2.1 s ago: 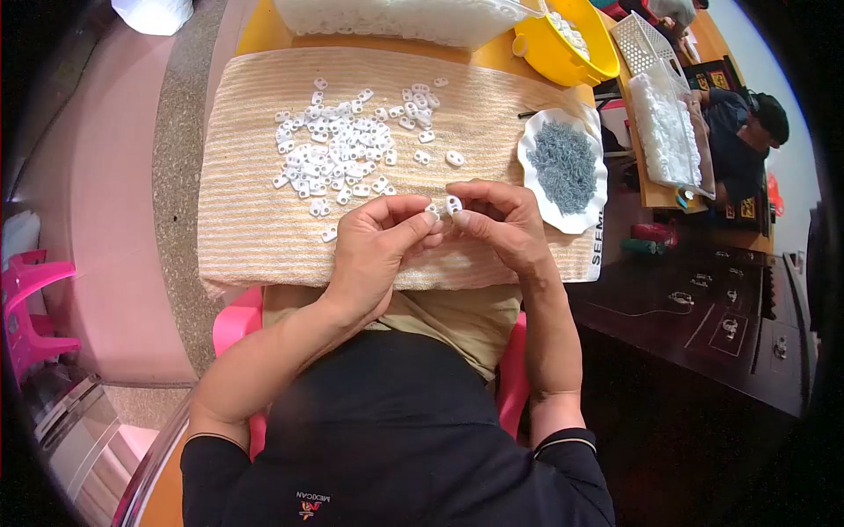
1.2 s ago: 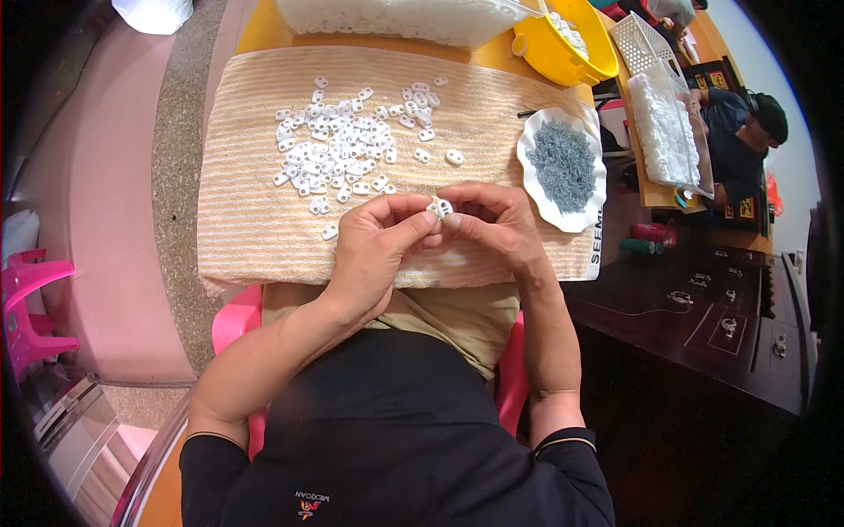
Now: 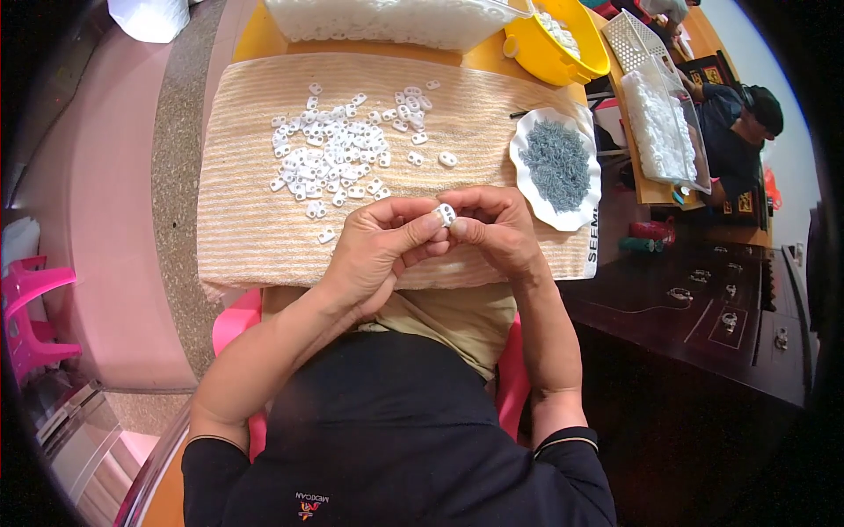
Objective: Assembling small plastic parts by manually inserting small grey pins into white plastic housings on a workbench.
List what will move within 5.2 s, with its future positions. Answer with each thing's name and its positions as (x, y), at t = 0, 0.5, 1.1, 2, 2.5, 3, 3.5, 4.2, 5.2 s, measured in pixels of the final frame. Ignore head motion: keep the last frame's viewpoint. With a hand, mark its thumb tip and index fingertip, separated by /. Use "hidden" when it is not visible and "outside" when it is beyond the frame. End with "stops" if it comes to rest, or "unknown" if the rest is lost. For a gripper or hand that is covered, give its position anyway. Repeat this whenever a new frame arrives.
flat white plastic insert: (414, 158) (414, 158) (414, 158) (414, 158) (414, 158) (413, 162) (422, 198) (451, 232) (449, 239)
left hand: (431, 217)/(437, 206) (436, 220)/(440, 207) (437, 224)/(431, 226) (432, 214)/(437, 215) (430, 211)/(433, 213) (426, 208)/(427, 210) (410, 192)/(420, 206) (443, 230)/(452, 211) (445, 237)/(449, 222)
right hand: (456, 223)/(439, 199) (457, 226)/(440, 201) (447, 237)/(431, 213) (514, 118)/(511, 108) (450, 174)/(461, 166) (422, 165)/(429, 158) (431, 203)/(434, 195) (527, 175)/(527, 166) (536, 168)/(535, 166)

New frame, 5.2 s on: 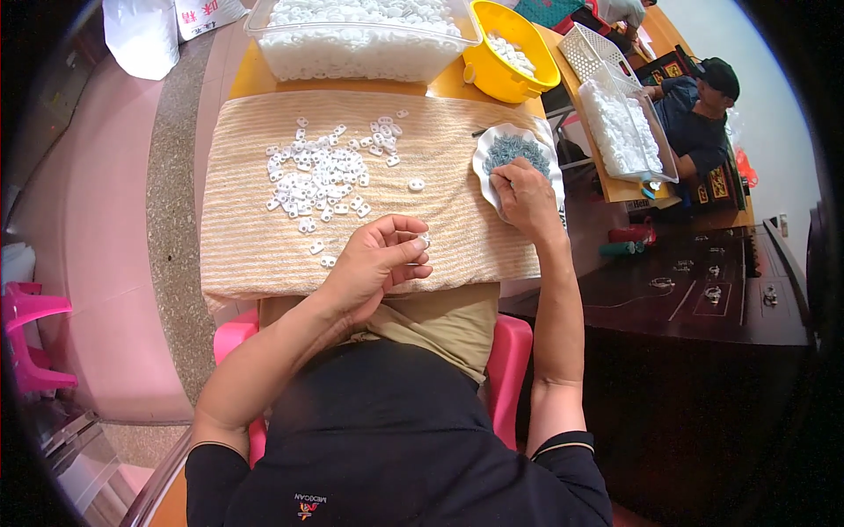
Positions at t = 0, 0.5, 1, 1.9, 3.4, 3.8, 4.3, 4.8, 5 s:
right hand: (501, 178)/(499, 177) (497, 181)/(496, 177) (483, 193)/(493, 190) (498, 192)/(500, 193) (434, 238)/(429, 239) stops

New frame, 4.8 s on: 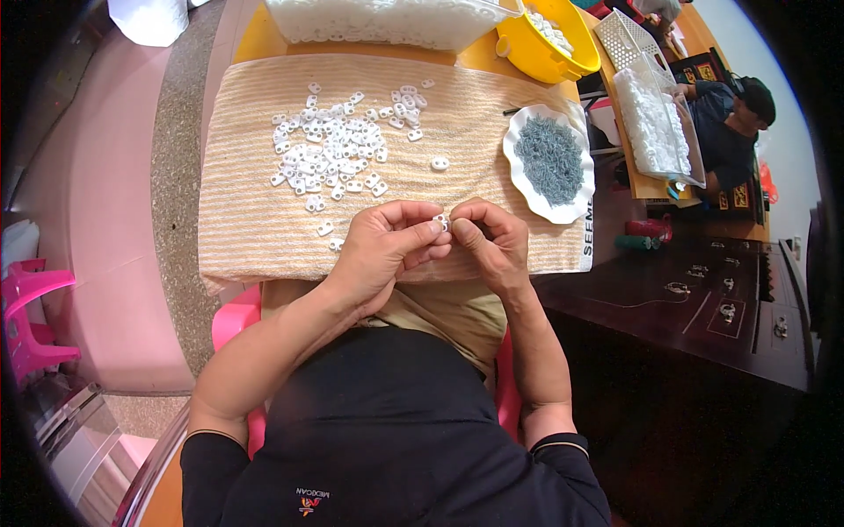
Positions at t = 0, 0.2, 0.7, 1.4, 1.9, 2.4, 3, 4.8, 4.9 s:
white plastic housing: (439, 163) (439, 163) (439, 163) (439, 163) (439, 163) (439, 163) (439, 163) (440, 181) (443, 182)
flat white plastic insert: (442, 222) (441, 221) (441, 223) (439, 223) (440, 227) (440, 220) (432, 209) (421, 201) (422, 201)
right hand: (455, 225)/(452, 223) (454, 225)/(452, 224) (455, 224)/(452, 224) (449, 226)/(446, 228) (449, 225)/(442, 234) (451, 220)/(442, 229) (460, 174)/(457, 161) (449, 188)/(442, 173) (450, 192)/(444, 172)

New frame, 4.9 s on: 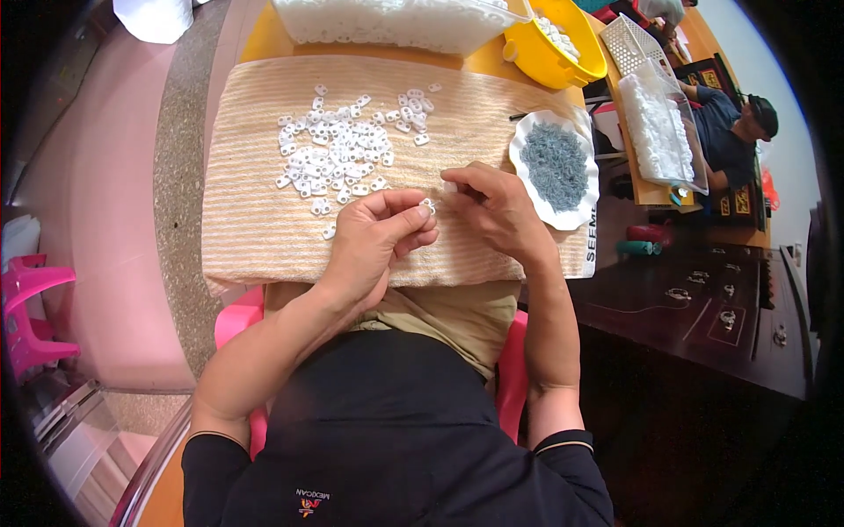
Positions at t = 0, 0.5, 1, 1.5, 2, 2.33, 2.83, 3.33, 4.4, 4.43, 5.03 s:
white plastic housing: (450, 187) (451, 200) (450, 199) (444, 205) (441, 206) (441, 207) (442, 209) (449, 209) (474, 185) (486, 166) hidden
flat white plastic insert: (428, 206) (429, 207) (429, 209) (431, 209) (431, 209) (433, 210) (435, 212) (442, 213) (470, 187) (482, 168) hidden
right hand: (456, 197)/(450, 177) (453, 212)/(446, 190) (454, 211)/(444, 190) (451, 217)/(437, 194) (446, 219)/(433, 196) (448, 219)/(433, 195) (448, 224)/(434, 202) (457, 224)/(439, 201) (473, 194)/(468, 186) (489, 170)/(484, 165) (460, 124)/(460, 114)

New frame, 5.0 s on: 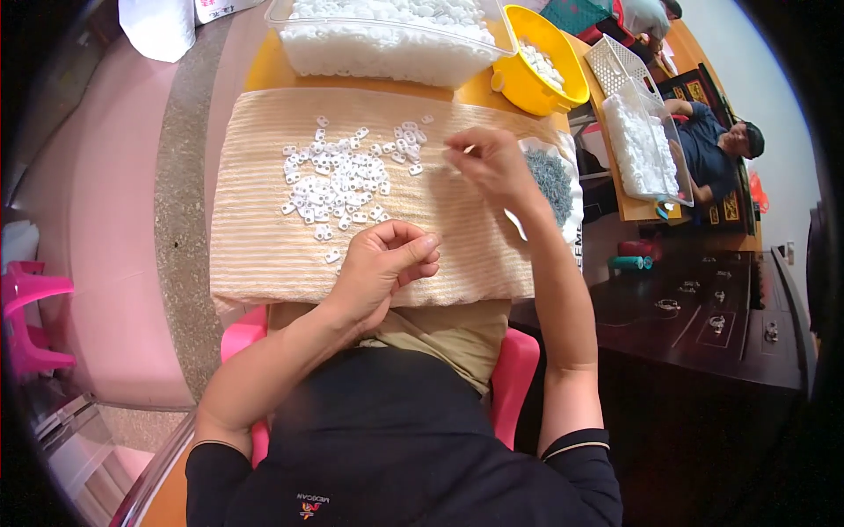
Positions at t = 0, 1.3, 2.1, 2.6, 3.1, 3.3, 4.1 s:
flat white plastic insert: (415, 169) (418, 221) (440, 242) (437, 241) (434, 247) stops
left hand: (429, 240)/(426, 241) (411, 222)/(418, 216) (441, 249)/(441, 242) (435, 245)/(436, 232) (435, 248)/(436, 239) stops
right hand: (450, 154)/(450, 144) (423, 230)/(425, 219) (453, 236)/(442, 250) (520, 204)/(522, 197) (515, 189)/(513, 189) (511, 192)/(511, 190) (504, 194)/(512, 186)

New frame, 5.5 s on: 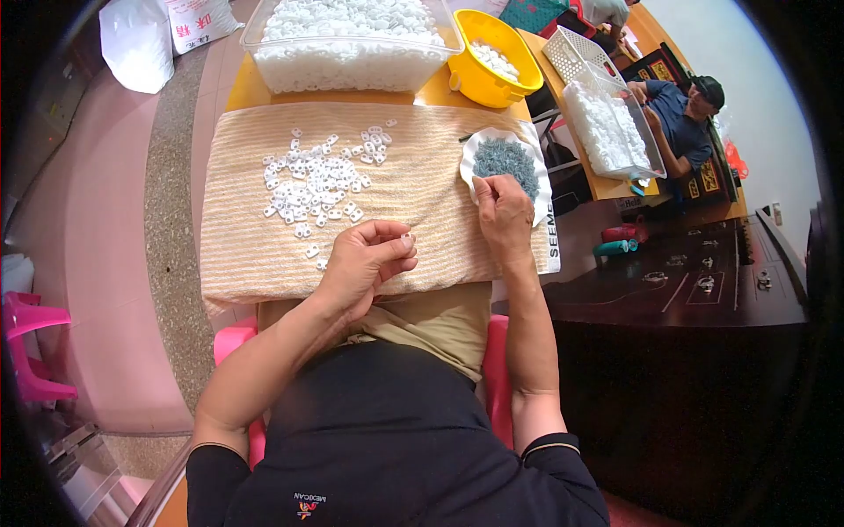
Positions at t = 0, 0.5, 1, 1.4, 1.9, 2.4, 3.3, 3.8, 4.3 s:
right hand: (480, 180)/(485, 185) (489, 184)/(489, 182) (492, 180)/(494, 181) (489, 180)/(492, 185) (495, 182)/(497, 183) (487, 185)/(483, 191) (416, 224)/(411, 228) stops

